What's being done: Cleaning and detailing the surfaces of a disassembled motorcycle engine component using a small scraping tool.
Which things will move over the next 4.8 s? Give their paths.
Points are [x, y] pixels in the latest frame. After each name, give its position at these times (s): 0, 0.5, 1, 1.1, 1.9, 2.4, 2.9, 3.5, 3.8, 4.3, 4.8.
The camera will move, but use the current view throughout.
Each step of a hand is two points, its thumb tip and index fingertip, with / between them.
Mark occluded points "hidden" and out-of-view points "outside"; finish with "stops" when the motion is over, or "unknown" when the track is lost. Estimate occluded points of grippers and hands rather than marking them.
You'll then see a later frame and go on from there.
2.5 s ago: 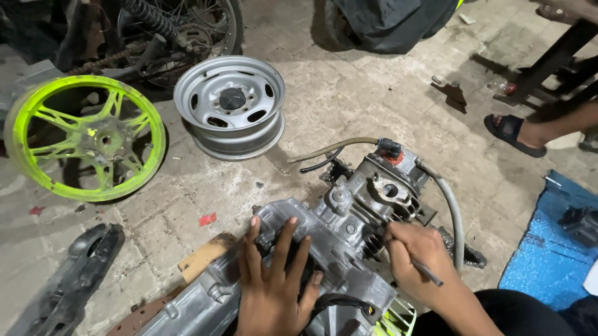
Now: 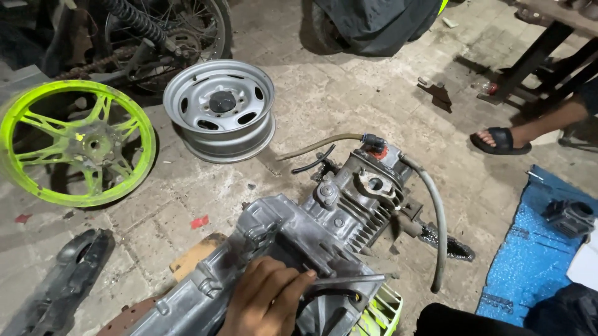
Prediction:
thin metal scraping tool: [341, 279] [341, 277] [322, 265] [332, 278] [410, 249] [424, 235] [426, 250] [434, 238] [444, 242] [435, 239] [437, 249]
left hand: [304, 288]/[311, 276] [301, 289]/[311, 275] [284, 293]/[297, 264] [292, 290]/[301, 271] [324, 293]/[329, 268] [334, 308]/[327, 260] [328, 306]/[325, 262] [328, 310]/[327, 264] [329, 307]/[325, 268] [331, 309]/[327, 264] [333, 307]/[330, 261]

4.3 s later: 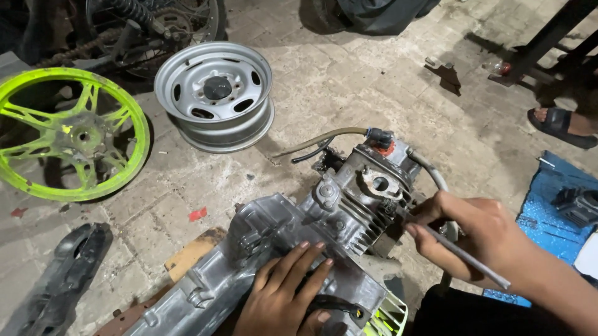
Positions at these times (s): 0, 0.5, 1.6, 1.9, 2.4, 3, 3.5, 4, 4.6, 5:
thin metal scraping tool: [448, 245] [450, 253] [442, 249] [437, 246] [434, 251] [439, 235] [451, 239] [443, 239] [449, 242] [448, 246]
left hand: [333, 314]/[329, 264] [335, 311]/[332, 262] [332, 308]/[330, 261] [333, 304]/[330, 258] [335, 306]/[331, 261] [335, 306]/[332, 260] [337, 306]/[332, 260] [334, 298]/[333, 260] [333, 294]/[334, 258] [337, 306]/[333, 259]
right hand: [412, 237]/[421, 231] [410, 239]/[414, 239] [406, 233]/[418, 241] [408, 236]/[414, 237] [398, 227]/[409, 234] [398, 222]/[412, 230] [425, 224]/[405, 226] [421, 228]/[416, 238] [428, 232]/[419, 239] [423, 232]/[424, 245]

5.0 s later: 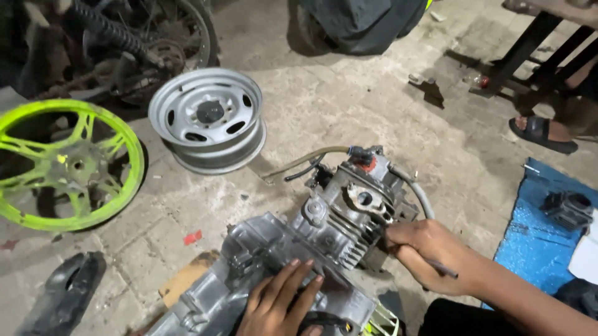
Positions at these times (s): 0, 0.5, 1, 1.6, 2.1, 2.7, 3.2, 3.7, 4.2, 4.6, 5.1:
thin metal scraping tool: [423, 258] [426, 256] [423, 262] [410, 256] [405, 269] [419, 249] [418, 244] [429, 257] [413, 274] [409, 280] [405, 281]
left hand: [324, 325]/[319, 277] [322, 324]/[317, 277] [322, 325]/[316, 278] [322, 326]/[316, 279] [321, 326]/[316, 279] [322, 325]/[316, 279] [311, 309]/[315, 280] [322, 325]/[315, 280] stops
right hand: [399, 246]/[402, 259] [396, 244]/[398, 258] [396, 247]/[393, 265] [387, 245]/[383, 252] [386, 258]/[391, 260] [387, 229]/[380, 238] [396, 233]/[404, 249] [402, 239]/[402, 255] [394, 260]/[392, 265] [391, 266]/[385, 264] [393, 275]/[394, 278]

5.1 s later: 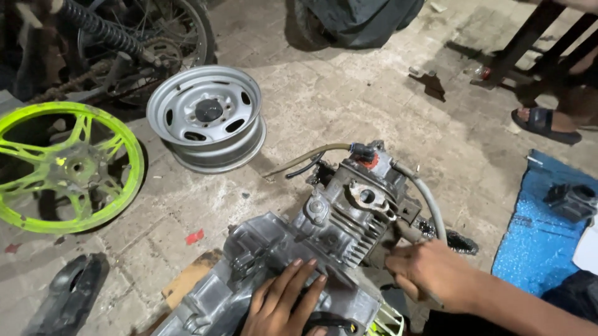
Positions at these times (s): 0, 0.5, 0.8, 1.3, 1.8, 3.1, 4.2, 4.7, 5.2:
thin metal scraping tool: [416, 282] [437, 285] [443, 279] [431, 284] [425, 279] [422, 283] [433, 265] [435, 266] [435, 273]
gray motorcycle engine: [292, 259] [294, 257] [296, 260] [297, 259] [296, 260] [296, 260] [297, 257] [301, 268] [303, 273]
left hand: [332, 327]/[324, 279] [333, 327]/[326, 279] [333, 327]/[327, 280] [333, 328]/[327, 281] [331, 325]/[327, 280] [331, 327]/[326, 280] [322, 296]/[326, 282] unknown
right hand: [403, 275]/[405, 278] [413, 268]/[413, 273] [420, 263]/[420, 269] [410, 274]/[413, 274] [408, 270]/[410, 274] [397, 271]/[402, 269] [412, 269]/[420, 270] [445, 268]/[429, 267] [433, 278]/[426, 275]

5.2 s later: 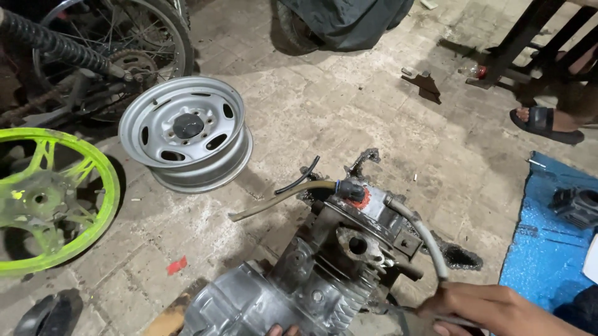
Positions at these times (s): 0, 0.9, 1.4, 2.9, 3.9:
thin metal scraping tool: [439, 318] [409, 297] [411, 293] [406, 297] [435, 304]
gray motorcycle engine: [296, 293] [282, 299] [281, 299] [281, 303] [281, 304]
left hand: [195, 330]/[194, 321] outside/[307, 335] outside/[309, 333] outside/[311, 332] outside/[312, 333]
right hand: [437, 325]/[428, 319] [421, 301]/[427, 318] [423, 298]/[418, 309] [424, 300]/[421, 311] [440, 323]/[442, 319]

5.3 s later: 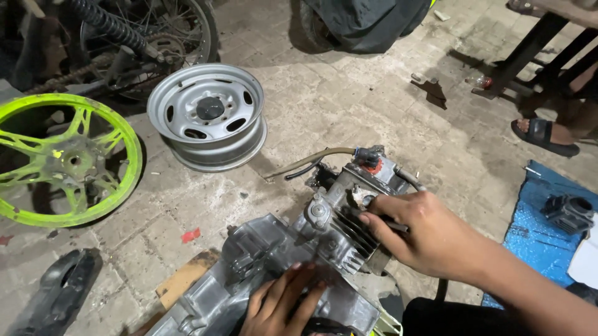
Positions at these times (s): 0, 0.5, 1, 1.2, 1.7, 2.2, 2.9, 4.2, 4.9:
thin metal scraping tool: [381, 219] [379, 217] [373, 215] [378, 217] [371, 215] [375, 207] [357, 214] [366, 219] [362, 193]
left hand: [317, 316]/[324, 286] [329, 332]/[324, 285] [317, 313]/[323, 283] [316, 311]/[323, 283] [331, 331]/[324, 283] [317, 309]/[325, 283] [321, 315]/[324, 284] [334, 328]/[326, 281] [331, 327]/[325, 281]
right hand: [367, 219]/[377, 233] [366, 219]/[386, 234] [353, 212]/[363, 221] [363, 214]/[386, 239] [352, 207]/[372, 225] [353, 193]/[374, 220] [335, 208]/[358, 227] [345, 214]/[365, 222] [356, 187]/[360, 198]

